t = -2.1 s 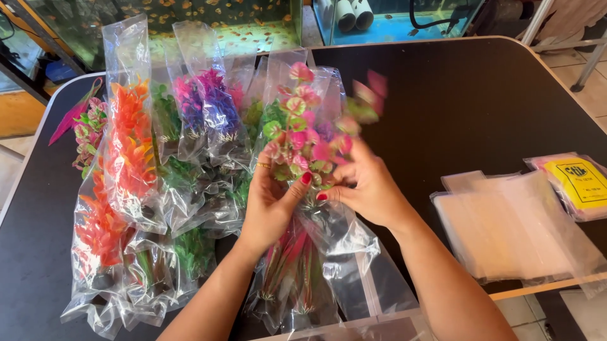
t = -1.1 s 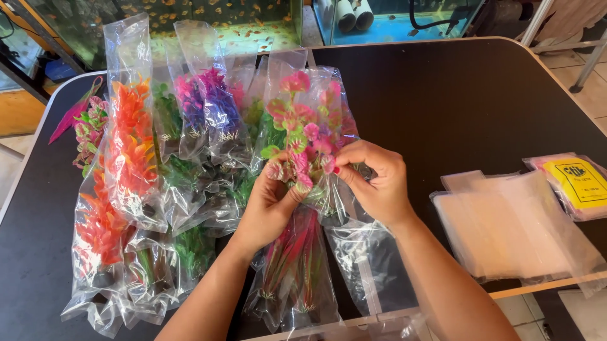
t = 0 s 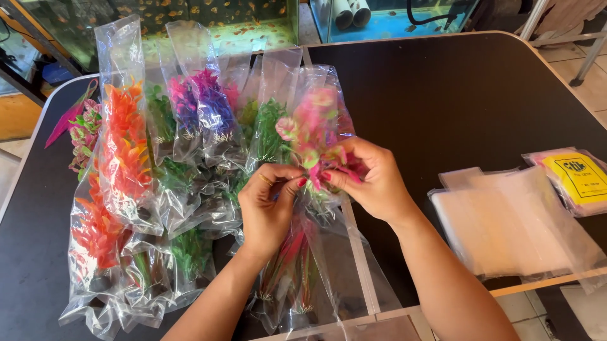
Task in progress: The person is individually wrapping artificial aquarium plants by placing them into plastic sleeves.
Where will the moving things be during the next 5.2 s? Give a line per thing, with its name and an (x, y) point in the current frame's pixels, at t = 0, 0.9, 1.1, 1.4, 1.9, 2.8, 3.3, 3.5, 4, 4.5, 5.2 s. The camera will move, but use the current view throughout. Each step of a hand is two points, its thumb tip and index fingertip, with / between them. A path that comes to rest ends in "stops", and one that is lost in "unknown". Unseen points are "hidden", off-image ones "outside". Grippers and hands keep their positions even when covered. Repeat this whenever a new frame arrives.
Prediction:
pink and green round-leaf artificial plant: (315, 152) (326, 156) (333, 158) (319, 159) (268, 144) (278, 146) (309, 156) (312, 161) (291, 139) (315, 135) (330, 146)
clear plastic sleeve: (346, 256) (339, 261) (341, 262) (350, 259) (363, 242) (364, 257) (383, 257) (437, 254) (358, 261) (348, 252) (333, 263)
left hand: (305, 176)/(299, 176) (311, 182)/(305, 186) (311, 182)/(290, 160) (327, 196)/(316, 168) (281, 167)/(276, 155) (287, 171)/(289, 163) (296, 186)/(292, 164) (313, 194)/(311, 179) (298, 178)/(298, 154) (298, 176)/(300, 165) (298, 188)/(293, 190)
right hand: (319, 178)/(325, 160) (320, 184)/(327, 178) (325, 173)/(334, 167) (329, 174)/(327, 145) (322, 178)/(313, 180) (320, 190)/(327, 188) (332, 193)/(333, 191) (327, 176)/(332, 174) (324, 167)/(331, 140) (323, 175)/(330, 127) (325, 179)/(318, 165)

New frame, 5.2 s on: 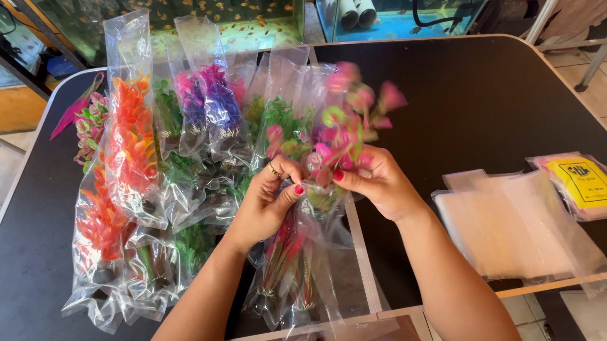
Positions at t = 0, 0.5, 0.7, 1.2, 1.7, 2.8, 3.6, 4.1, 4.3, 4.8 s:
pink and green round-leaf artificial plant: (336, 144) (332, 152) (332, 156) (322, 151) (309, 153) (307, 164) (316, 166) (313, 171) (319, 175) (312, 168)
clear plastic sleeve: (337, 260) (346, 260) (353, 257) (346, 258) (335, 258) (322, 259) (339, 261) (329, 262) (326, 262) (333, 260)
left hand: (303, 185)/(298, 187) (318, 198)/(302, 192) (320, 197)/(311, 198) (291, 164)/(285, 166) (297, 171)/(290, 172) (297, 179)/(288, 177) (310, 199)/(301, 189) (290, 170)/(284, 174) (288, 165)/(283, 172) (286, 172)/(283, 181)
right hand: (330, 177)/(324, 162) (320, 186)/(324, 177) (315, 194)/(324, 192) (333, 180)/(355, 135) (315, 185)/(319, 169) (330, 177)/(335, 179) (323, 185)/(326, 167) (340, 192)/(316, 141) (324, 218)/(320, 140) (318, 195)/(310, 183)

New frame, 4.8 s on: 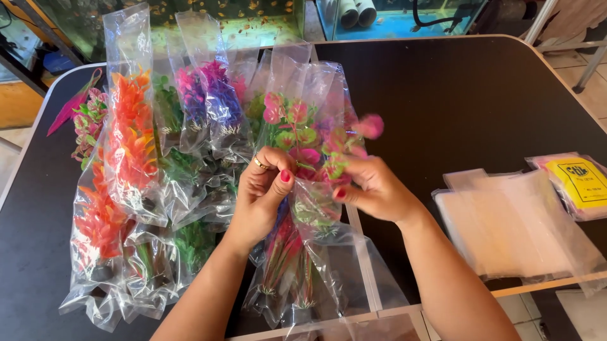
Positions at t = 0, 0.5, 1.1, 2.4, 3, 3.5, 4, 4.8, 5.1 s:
pink and green round-leaf artificial plant: (316, 166) (336, 144) (337, 142) (334, 157) (344, 158) (350, 181) (345, 168) (321, 161) (319, 166)
clear plastic sleeve: (337, 258) (340, 237) (332, 228) (339, 232) (323, 233) (322, 223) (332, 225) (351, 231) (350, 233)
left hand: (290, 169)/(286, 178) (284, 170)/(308, 168) (328, 219)/(333, 201) (316, 214)/(313, 207) (325, 214)/(322, 207) (323, 213)/(328, 202) (317, 201)/(315, 168) (319, 181)/(307, 176) (305, 175)/(302, 182)
right hand: (322, 193)/(313, 180) (339, 158)/(327, 147) (355, 157)/(357, 160) (344, 166)/(352, 162) (353, 189)/(363, 170) (384, 201)/(391, 199) (368, 170)/(366, 167) (335, 178)/(337, 177) (335, 180)/(340, 180)

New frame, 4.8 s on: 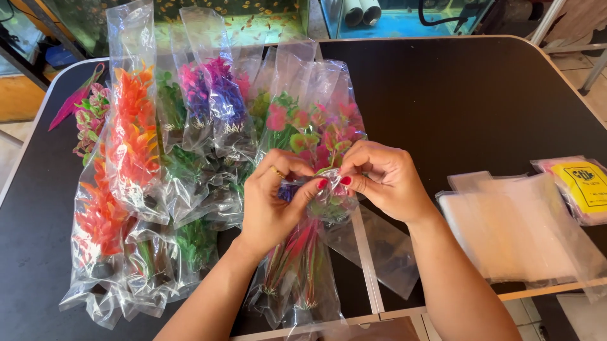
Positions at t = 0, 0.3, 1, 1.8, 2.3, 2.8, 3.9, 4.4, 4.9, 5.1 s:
pink and green round-leaf artificial plant: (325, 161) (323, 165) (333, 167) (319, 165) (314, 170) (315, 180) (302, 171) (325, 184) (333, 204) (335, 197)
clear plastic sleeve: (356, 232) (354, 235) (360, 224) (330, 231) (347, 223) (348, 220) (332, 218) (340, 241) (342, 249) (346, 242)
left hand: (324, 181)/(312, 176) (309, 174)/(306, 181) (325, 215)/(309, 196) (308, 172)/(306, 184) (286, 164)/(288, 178) (295, 198)/(283, 195) (283, 160)/(266, 165) (315, 186)/(301, 178) (309, 185)/(302, 179) (307, 188)/(298, 176)
right hand: (339, 178)/(342, 177) (340, 180)/(345, 180) (360, 172)/(364, 180) (354, 157)/(345, 131) (323, 209)/(317, 199) (342, 223)/(322, 200) (326, 224)/(309, 179) (331, 184)/(337, 137) (336, 191)/(334, 187) (356, 176)/(354, 147)

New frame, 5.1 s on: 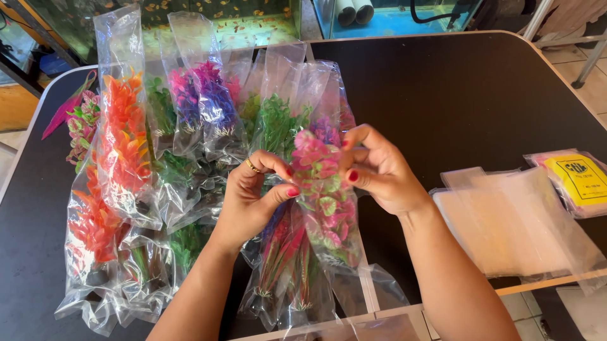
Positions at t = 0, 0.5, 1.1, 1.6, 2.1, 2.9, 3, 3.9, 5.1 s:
pink and green round-leaf artificial plant: (325, 197) (332, 204) (335, 208) (339, 212) (350, 216) (317, 169) (314, 172) (328, 173) (332, 156)
clear plastic sleeve: (337, 242) (346, 237) (350, 240) (351, 241) (359, 238) (320, 196) (318, 194) (337, 192) (335, 151)
left hand: (297, 189)/(288, 177) (313, 187)/(311, 166) (317, 205)/(306, 194) (318, 191)/(308, 196) (340, 200)/(325, 190) (313, 105)/(296, 104) (318, 94)/(316, 94) (322, 99)/(311, 102) (338, 68)/(334, 79)
right hand: (345, 176)/(344, 146) (339, 166)/(348, 145) (339, 161)/(352, 146) (348, 158)/(364, 144) (357, 145)/(374, 133) (330, 220)/(324, 203) (328, 219)/(309, 189) (322, 186)/(309, 162) (343, 170)/(354, 185)

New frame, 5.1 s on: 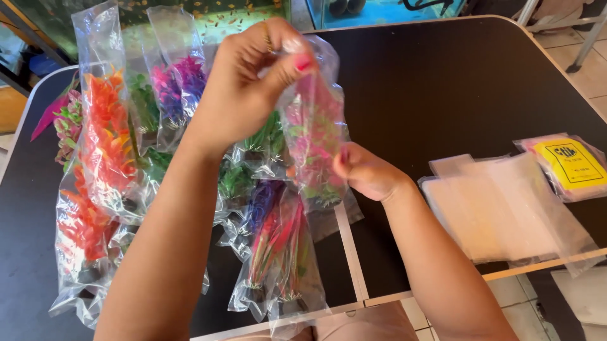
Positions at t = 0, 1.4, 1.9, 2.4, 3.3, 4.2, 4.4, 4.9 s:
pink and green round-leaf artificial plant: (315, 147) (343, 176) (328, 202) (336, 205) (333, 192) (313, 161) (312, 158) (329, 110)
clear plastic sleeve: (318, 142) (340, 186) (326, 204) (332, 205) (333, 173) (307, 149) (303, 146) (326, 97)
left hand: (311, 57)/(309, 68) (346, 222)/(343, 218) (308, 247)/(312, 237) (307, 272)/(317, 219) (345, 154)/(349, 163) (259, 39)/(252, 46) (249, 34)/(234, 41) (271, 120)/(265, 101)
right hand: (330, 161)/(341, 176) (368, 99)/(370, 102) (378, 126)/(383, 133) (393, 109)/(378, 90) (421, 83)/(382, 73) (321, 191)/(315, 181) (325, 192)/(317, 184) (339, 119)/(359, 81)

